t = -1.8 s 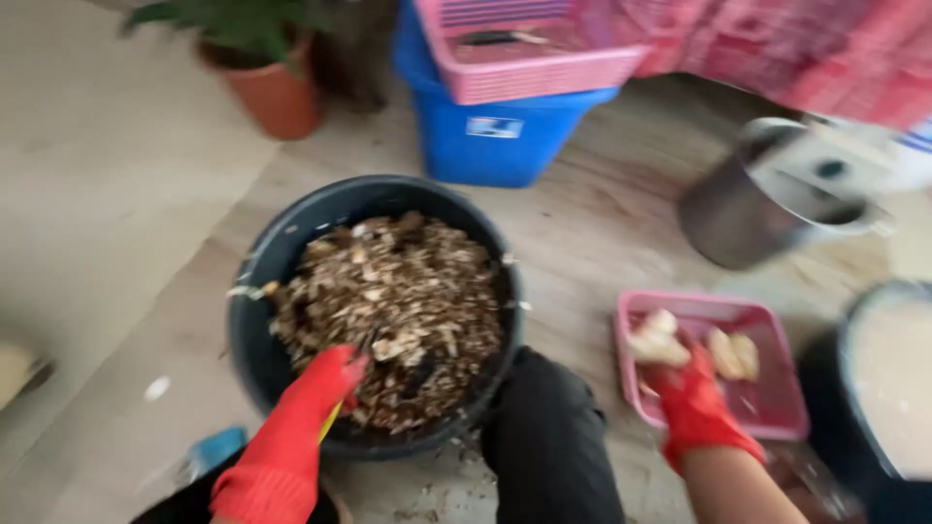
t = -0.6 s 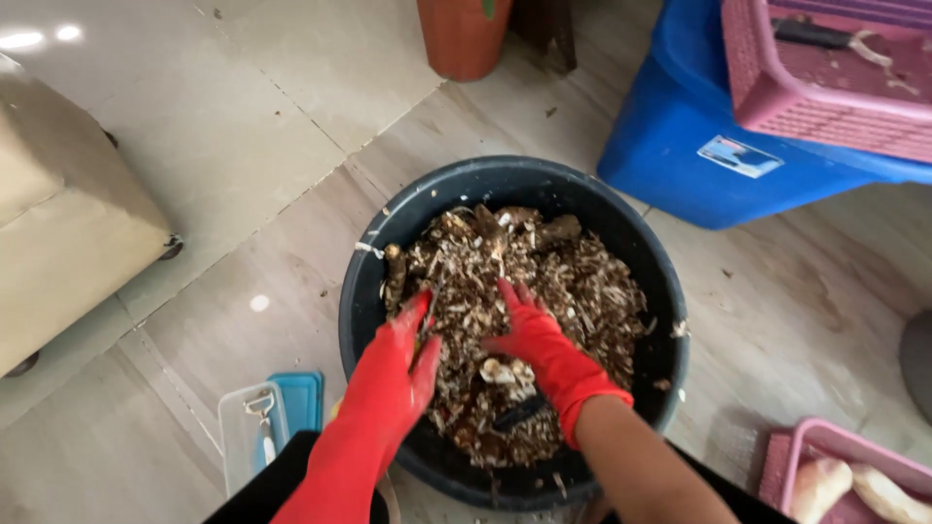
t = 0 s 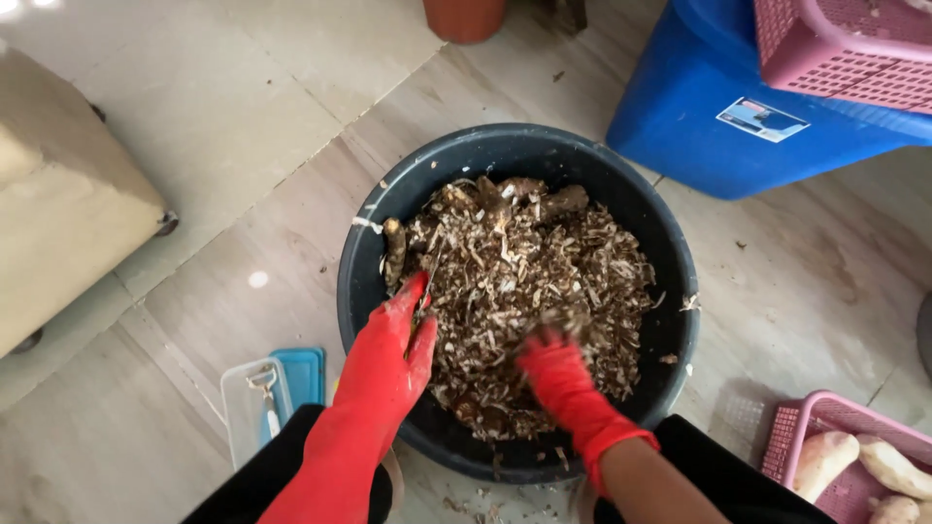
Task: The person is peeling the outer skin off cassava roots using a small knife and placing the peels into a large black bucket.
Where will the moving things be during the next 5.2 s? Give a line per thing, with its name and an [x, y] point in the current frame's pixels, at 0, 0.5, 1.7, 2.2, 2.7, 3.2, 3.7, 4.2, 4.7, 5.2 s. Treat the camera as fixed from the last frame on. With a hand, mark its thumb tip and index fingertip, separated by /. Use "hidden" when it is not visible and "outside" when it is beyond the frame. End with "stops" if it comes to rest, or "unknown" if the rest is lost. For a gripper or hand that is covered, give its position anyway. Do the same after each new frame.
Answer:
metal peeler: [431, 277] hidden hidden hidden hidden [504, 262] [540, 283] [565, 258] [635, 314] [601, 294]
short cassava root: hidden hidden hidden [500, 365] [542, 387] [545, 382] [558, 334] [616, 324] [666, 324] [643, 326]
left hand: [431, 316]/[422, 272] [452, 360]/[445, 343] [467, 361]/[440, 328] [511, 332]/[503, 345] [467, 283]/[461, 294] [512, 279]/[486, 271] [488, 328]/[479, 338] [551, 301]/[557, 261] [611, 364]/[613, 316] [576, 340]/[575, 298]
right hand: [550, 371]/[528, 366] [514, 389]/[525, 376] [524, 438]/[535, 396] [528, 339]/[516, 335] [551, 360]/[551, 354] [557, 351]/[548, 357] [586, 317]/[560, 294] [582, 327]/[589, 259] [700, 269]/[658, 293] [681, 271]/[630, 288]

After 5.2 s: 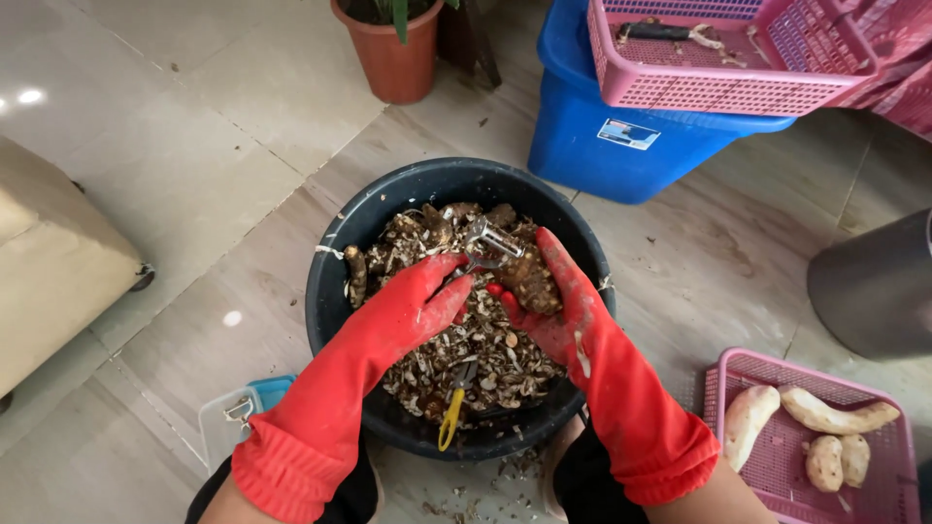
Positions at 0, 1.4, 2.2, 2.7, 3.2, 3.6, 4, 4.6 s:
metal peeler: [486, 252] [493, 298] [451, 270] [506, 322] [468, 287] [487, 309] [504, 330] [472, 295]
short cassava root: [530, 279] [501, 313] [508, 306] [507, 319] [500, 309] [500, 315] [504, 313] [507, 310]
left hand: [469, 284]/[473, 262] [481, 266]/[450, 299] [434, 253]/[396, 273] [494, 291]/[457, 303] [461, 256]/[422, 276] [487, 259]/[449, 276] [498, 288]/[462, 299] [464, 257]/[430, 259]
right hand: [545, 232]/[518, 254] [507, 267]/[499, 292] [511, 261]/[502, 286] [503, 265]/[490, 287] [500, 264]/[484, 288] [501, 269]/[487, 284] [503, 270]/[487, 286] [509, 267]/[498, 278]

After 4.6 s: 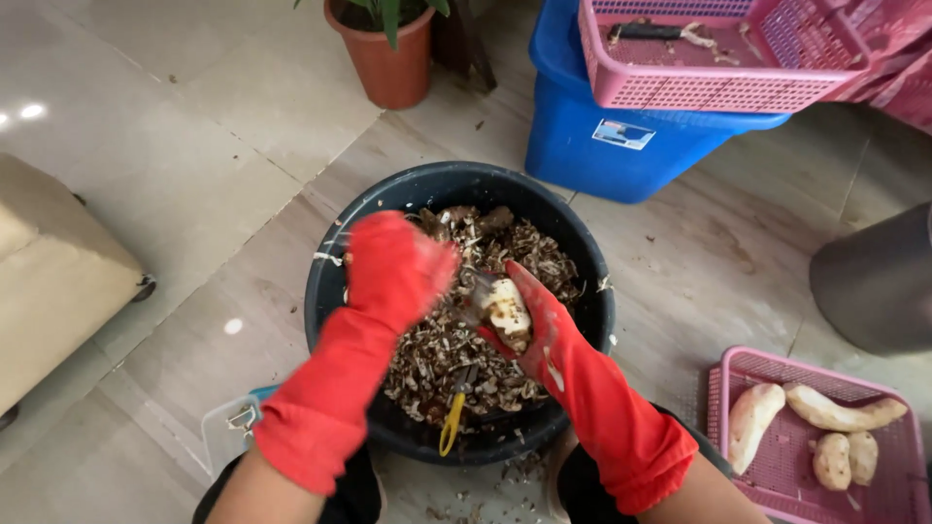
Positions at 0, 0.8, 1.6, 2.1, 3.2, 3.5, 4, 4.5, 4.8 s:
metal peeler: [470, 295] [497, 304] [502, 310] [462, 277] [472, 286] [442, 265] [480, 304] [473, 293] [479, 300]
short cassava root: [507, 310] [510, 307] [505, 309] [510, 310] [499, 309] [487, 294] [493, 301] stops
left hand: [462, 259]/[429, 261] [477, 264]/[435, 281] [495, 275]/[438, 290] [452, 239]/[407, 268] [458, 255]/[422, 274] [420, 235]/[396, 261] [471, 265]/[438, 280] [458, 260]/[434, 271] [467, 260]/[433, 284]
right hand: [506, 267]/[496, 279] [520, 263]/[504, 282] [508, 271]/[496, 286] [515, 265]/[494, 284] [516, 256]/[492, 264] [454, 331]/[477, 269] [461, 359]/[469, 291] [478, 346]/[480, 282] [487, 341]/[484, 279]

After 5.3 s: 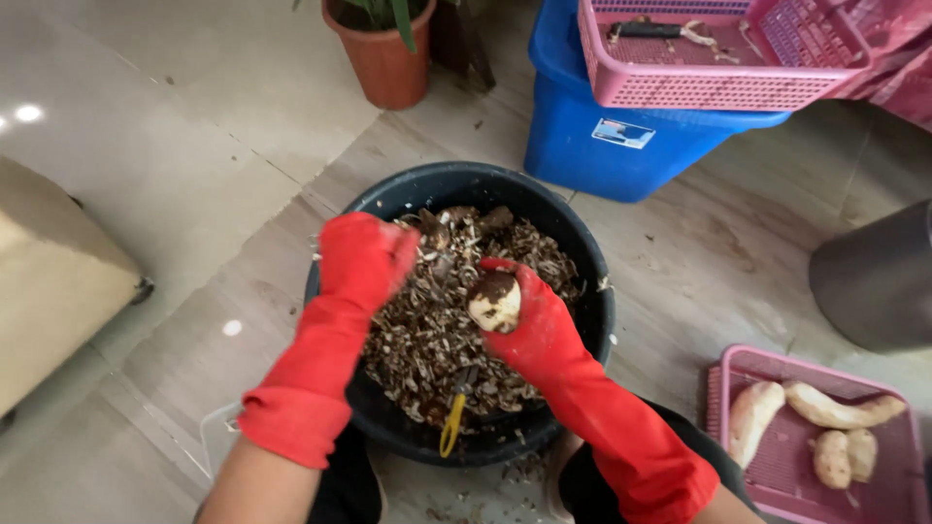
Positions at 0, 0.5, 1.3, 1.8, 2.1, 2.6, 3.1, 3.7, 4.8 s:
metal peeler: [434, 265] [464, 290] [479, 287] [449, 262] [450, 261] [500, 313] [452, 260] [482, 286] [480, 289]
short cassava root: [494, 301] [502, 294] [508, 293] [513, 304] [517, 304] [509, 310] [516, 307] [515, 305] [509, 312]
left hand: [416, 245]/[390, 266] [455, 259]/[421, 279] [467, 254]/[434, 282] [424, 238]/[401, 278] [426, 236]/[402, 268] [492, 273]/[452, 294] [437, 238]/[403, 260] [466, 256]/[435, 260] [455, 252]/[422, 275]
right hand: [490, 336]/[481, 267] [480, 341]/[477, 268] [524, 254]/[492, 260] [524, 256]/[491, 273] [533, 254]/[495, 284] [518, 259]/[492, 304] [531, 253]/[493, 304] [524, 255]/[502, 295] [520, 265]/[493, 289]

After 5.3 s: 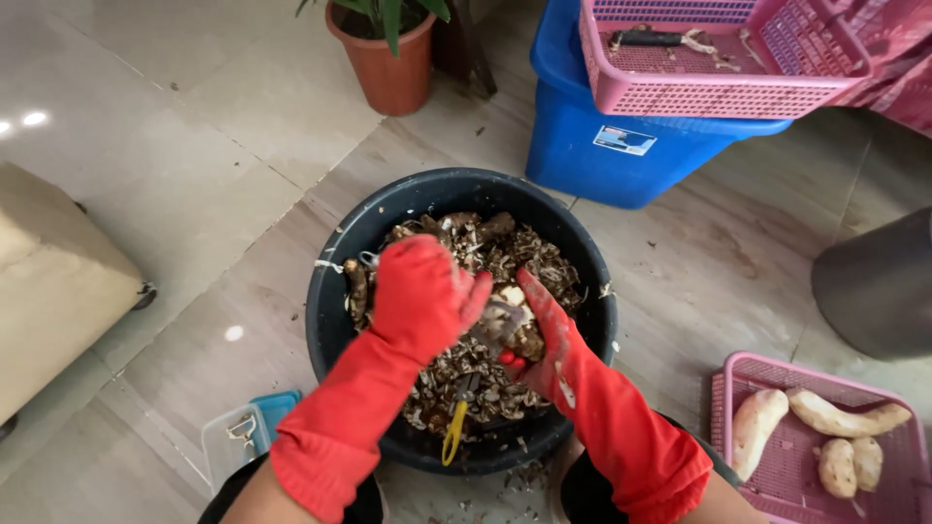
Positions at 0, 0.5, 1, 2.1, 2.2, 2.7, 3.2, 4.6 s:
metal peeler: [498, 317] [449, 264] [457, 272] [486, 300] [448, 274] [474, 307] [447, 254] [505, 270]
short cassava root: [514, 319] [507, 319] [512, 300] [508, 303] [512, 303] [514, 308] [530, 299] [537, 265]
left hand: [487, 282]/[453, 295] [435, 241]/[407, 257] [436, 246]/[412, 257] [467, 272]/[438, 292] [425, 253]/[400, 279] [460, 252]/[439, 273] [419, 234]/[414, 256] [515, 302]/[503, 293]
right hand: [526, 274]/[503, 311] [518, 277]/[486, 258] [482, 343]/[495, 287] [487, 326]/[488, 278] [489, 329]/[491, 273] [471, 348]/[476, 305] [559, 252]/[505, 269] [536, 231]/[541, 221]

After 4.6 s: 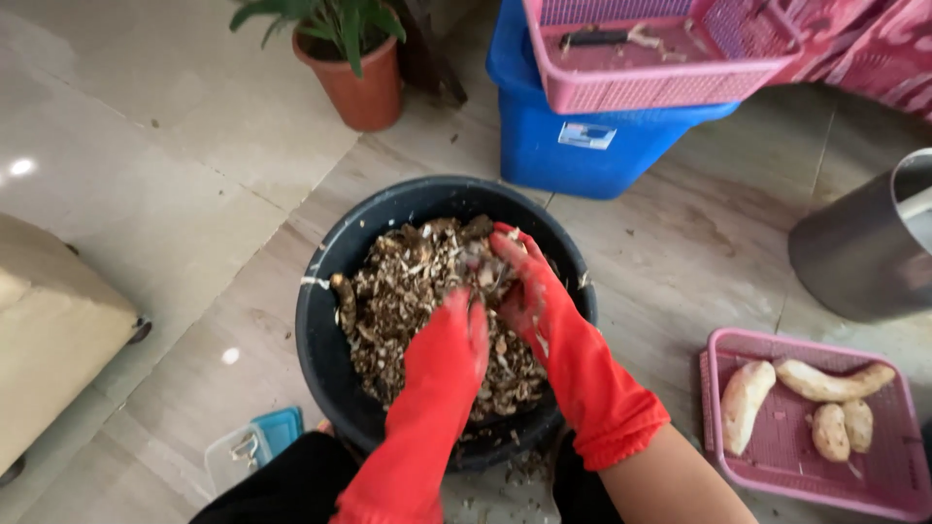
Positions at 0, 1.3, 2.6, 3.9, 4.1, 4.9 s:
metal peeler: [469, 275] [476, 286] [493, 275] [475, 297] [486, 277] [475, 291]
left hand: [480, 305]/[471, 298] [471, 318]/[463, 322] [498, 305]/[492, 300] [473, 327]/[467, 320] [496, 313]/[489, 310] [471, 320]/[459, 317]
right hand: [494, 236]/[500, 225] [518, 221]/[517, 218] [520, 225]/[510, 230] [507, 238]/[502, 241] [502, 242]/[498, 248] [515, 225]/[514, 231]

